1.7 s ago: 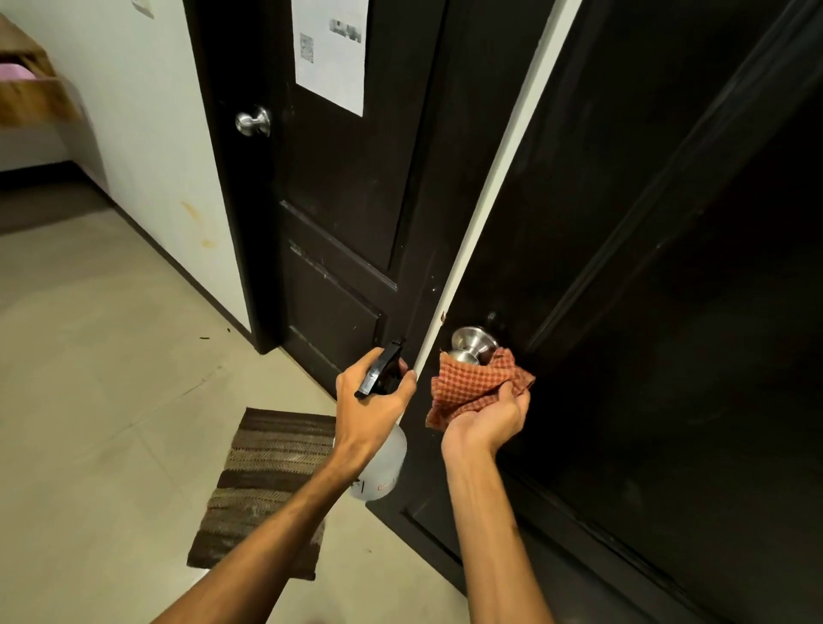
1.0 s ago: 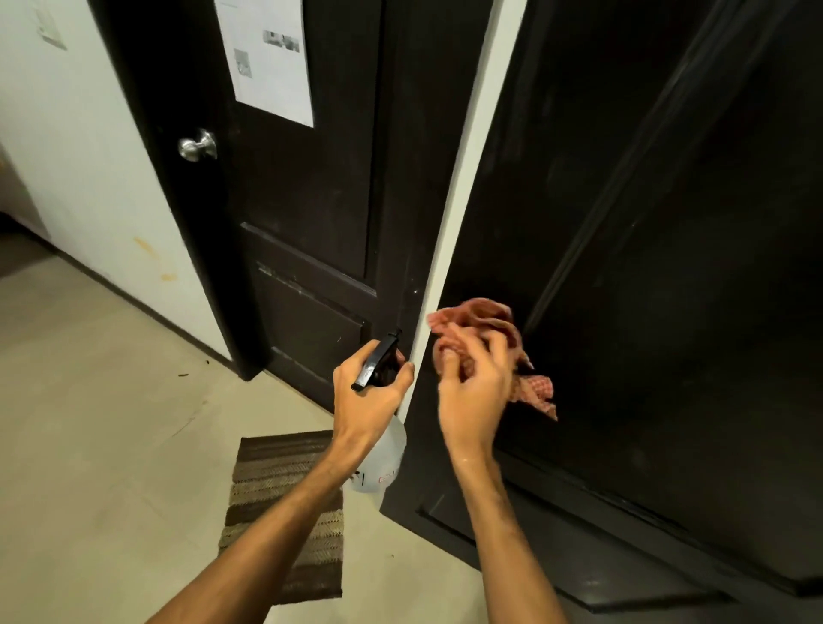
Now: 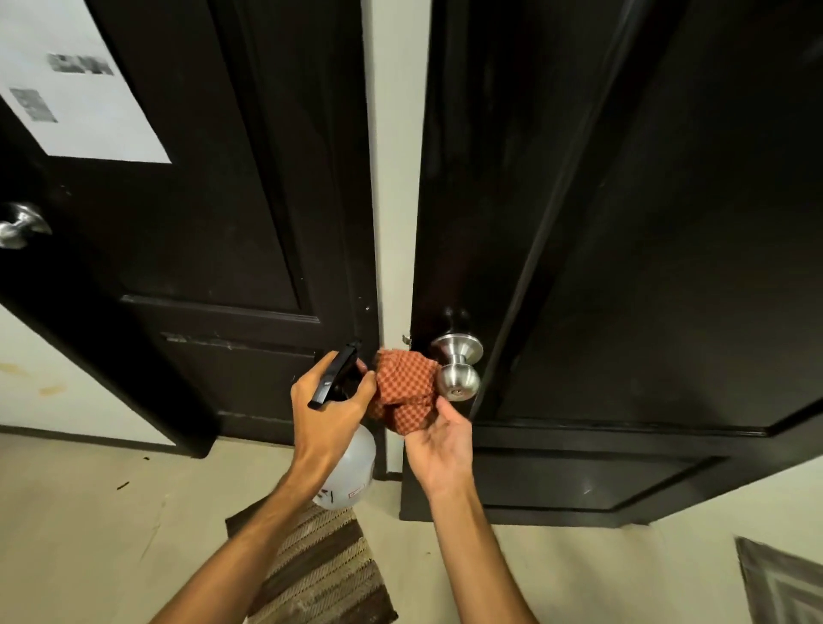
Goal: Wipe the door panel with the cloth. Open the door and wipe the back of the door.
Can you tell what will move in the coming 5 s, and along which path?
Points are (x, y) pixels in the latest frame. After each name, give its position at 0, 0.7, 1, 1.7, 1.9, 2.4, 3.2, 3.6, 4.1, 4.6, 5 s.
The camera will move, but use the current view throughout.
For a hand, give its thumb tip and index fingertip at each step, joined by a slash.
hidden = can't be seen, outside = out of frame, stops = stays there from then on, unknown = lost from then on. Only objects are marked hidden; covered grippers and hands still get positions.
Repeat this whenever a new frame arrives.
white spray bottle with black trigger: (343, 446) (357, 450) (363, 447) (364, 465) (365, 466) (367, 464) (342, 565) outside outside outside outside
red checkered cloth: (406, 386) (524, 353) (507, 340) (506, 356) (500, 372) (440, 418) (502, 603) outside outside hidden hidden
dark panelled door with silver knob: (617, 270) (617, 270) (617, 270) (617, 270) (617, 270) (643, 269) (711, 340) outside outside outside outside
left hand: (380, 363)/(364, 358) (384, 375)/(379, 371) (388, 372)/(384, 368) (401, 378)/(378, 368) (397, 381)/(385, 378) (398, 383)/(377, 369) (393, 478)/(387, 480) (440, 607)/(434, 616) outside outside outside
right hand: (433, 391)/(418, 375) (472, 339)/(466, 321) (464, 347)/(458, 325) (420, 395)/(418, 371) (441, 384)/(424, 360) (435, 374)/(463, 350) (494, 544)/(527, 519) outside unknown

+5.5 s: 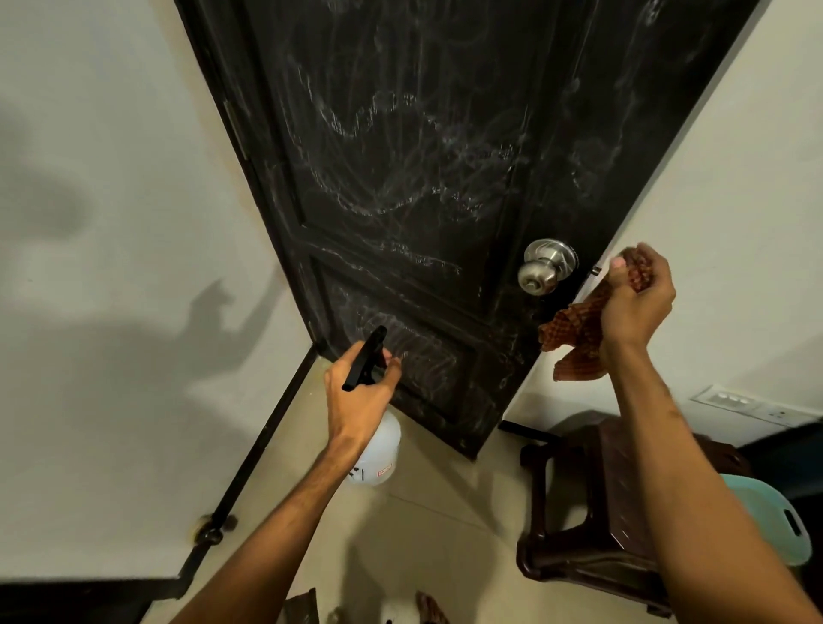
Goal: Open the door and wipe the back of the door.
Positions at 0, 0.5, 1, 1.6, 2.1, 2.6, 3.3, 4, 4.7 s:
white spray bottle with black trigger: (372, 427) (321, 396) (264, 373) (322, 376) (347, 362) (336, 347) (304, 334) (289, 335) (290, 339)
red checkered cloth: (585, 324) (494, 376) (383, 352) (426, 347) (422, 323) (404, 285) (351, 264) (302, 253) (312, 265)
dark panelled door with silver knob: (424, 180) (444, 188) stops
left hand: (396, 358)/(392, 357) (358, 339)/(350, 333) (307, 325)/(302, 313) (359, 344)/(353, 333) (371, 330)/(364, 336) (353, 315)/(347, 321) (315, 297)/(312, 303) (296, 300)/(292, 306) (295, 304)/(292, 310)
right hand: (619, 260)/(637, 248) (505, 375)/(518, 354) (422, 351)/(406, 341) (447, 350)/(439, 338) (401, 330)/(417, 315) (389, 301)/(384, 277) (352, 289)/(340, 267) (317, 282)/(295, 261) (318, 288)/(302, 267)

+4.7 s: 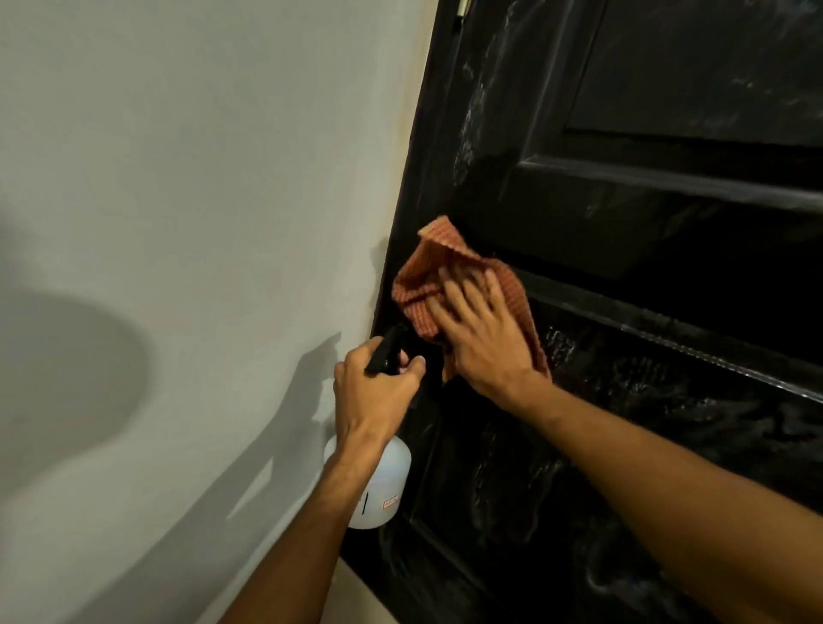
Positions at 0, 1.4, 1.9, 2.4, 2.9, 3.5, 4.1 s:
white spray bottle with black trigger: (374, 454) (609, 559) outside outside outside outside (522, 369)
red checkered cloth: (459, 293) outside outside outside outside outside (655, 243)
left hand: (418, 356)/(409, 366) (679, 440)/(669, 451) outside outside outside outside (602, 254)/(573, 272)
right hand: (448, 353)/(436, 294) (811, 493)/(822, 431) outside outside outside outside (608, 291)/(596, 266)

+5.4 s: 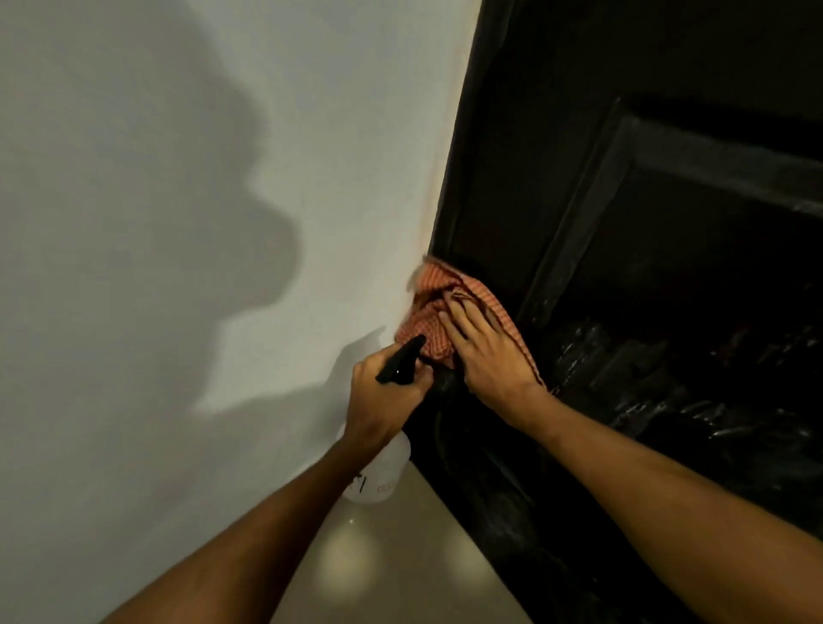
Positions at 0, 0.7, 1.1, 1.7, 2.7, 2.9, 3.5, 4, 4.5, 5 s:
white spray bottle with black trigger: (383, 439) (339, 528) (343, 527) (346, 528) (463, 572) (522, 586) (479, 530) (509, 538) outside outside
red checkered cloth: (457, 318) (429, 419) (423, 443) (434, 483) (642, 460) (793, 428) (578, 376) (700, 353) outside outside
left hand: (428, 365)/(420, 363) (390, 463)/(381, 469) (393, 468)/(385, 468) (397, 467)/(388, 470) (555, 471)/(540, 476) (627, 465)/(603, 483) (568, 407)/(545, 424) (614, 422)/(594, 439) outside outside
right hand: (458, 354)/(443, 305) (427, 438)/(413, 402) (418, 473)/(411, 436) (421, 480)/(419, 450) (673, 553)/(647, 457) (786, 517)/(778, 423) (594, 440)/(566, 372) (708, 420)/(712, 348) outside outside

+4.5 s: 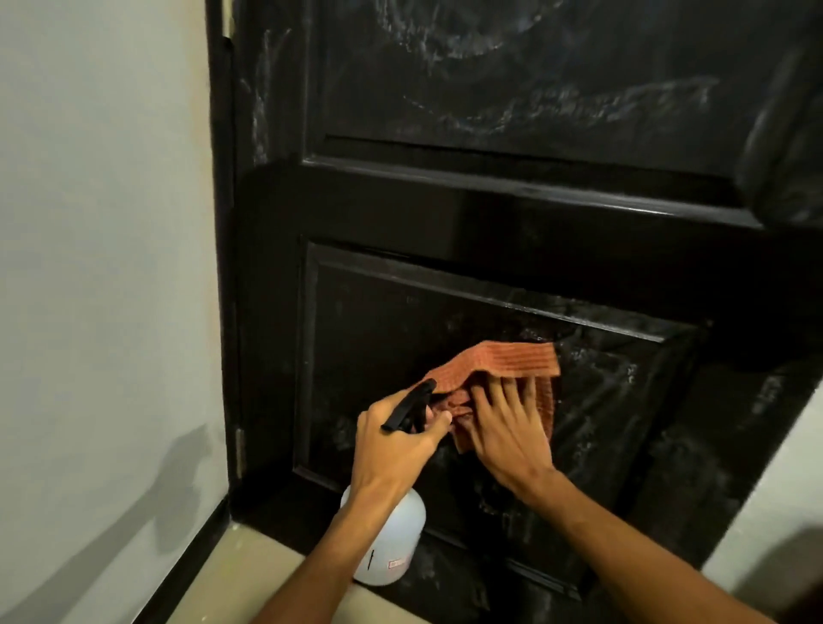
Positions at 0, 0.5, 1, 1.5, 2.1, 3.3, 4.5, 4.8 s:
white spray bottle with black trigger: (387, 507) (482, 493) (474, 529) (394, 561) (309, 565) (345, 564) (450, 555) (457, 547)
red checkered cloth: (498, 382) (494, 352) (589, 432) (543, 426) (397, 461) (456, 524) (557, 537) (564, 490)
left hand: (448, 411)/(435, 425) (527, 396)/(521, 397) (533, 441)/(521, 460) (455, 483)/(432, 485) (351, 487)/(334, 480) (385, 501)/(382, 506) (495, 500)/(491, 506) (496, 488)/(492, 495)
right hand: (472, 421)/(482, 388) (470, 379)/(463, 344) (578, 464)/(563, 421) (538, 449)/(524, 408) (421, 507)/(401, 470) (470, 553)/(459, 518) (532, 556)/(532, 534) (547, 526)/(554, 511)

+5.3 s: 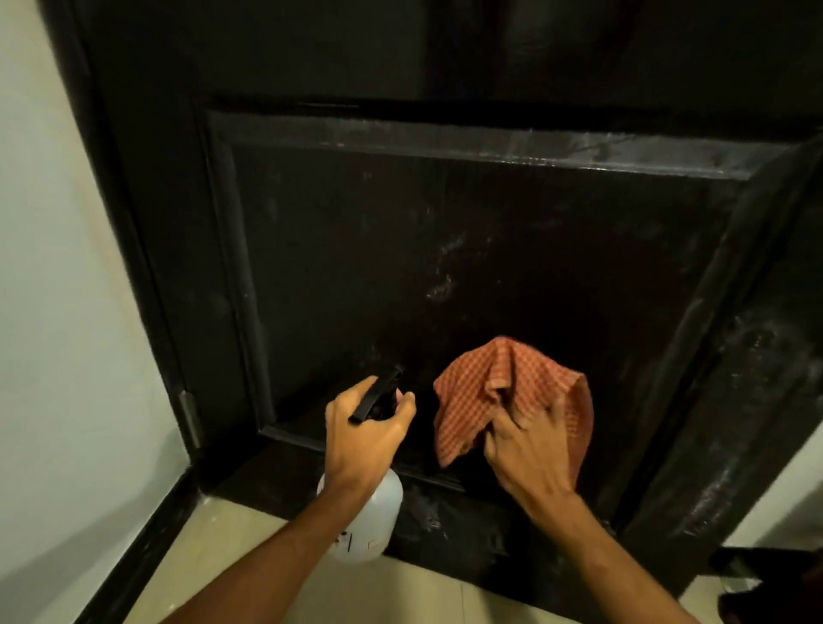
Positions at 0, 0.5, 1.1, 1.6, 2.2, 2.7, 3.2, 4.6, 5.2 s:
white spray bottle with black trigger: (363, 488) (291, 477) (233, 442) (247, 426) (422, 406) (627, 355) (682, 370) (556, 586) (536, 605)
red checkered cloth: (512, 396) (417, 317) (281, 262) (325, 273) (600, 243) outside outside (685, 511) (654, 528)
left hand: (409, 394)/(405, 407) (325, 379)/(323, 393) (259, 336)/(255, 345) (287, 321)/(281, 326) (468, 304)/(467, 313) (708, 241)/(703, 246) (768, 262)/(761, 270) (612, 508)/(605, 516) (592, 531)/(581, 538)
right hand: (493, 424)/(492, 399) (419, 343)/(398, 291) (306, 309)/(272, 260) (349, 313)/(315, 261) (581, 273)/(588, 225) (790, 221)/(807, 169) outside (691, 513)/(692, 488) (668, 522)/(682, 510)

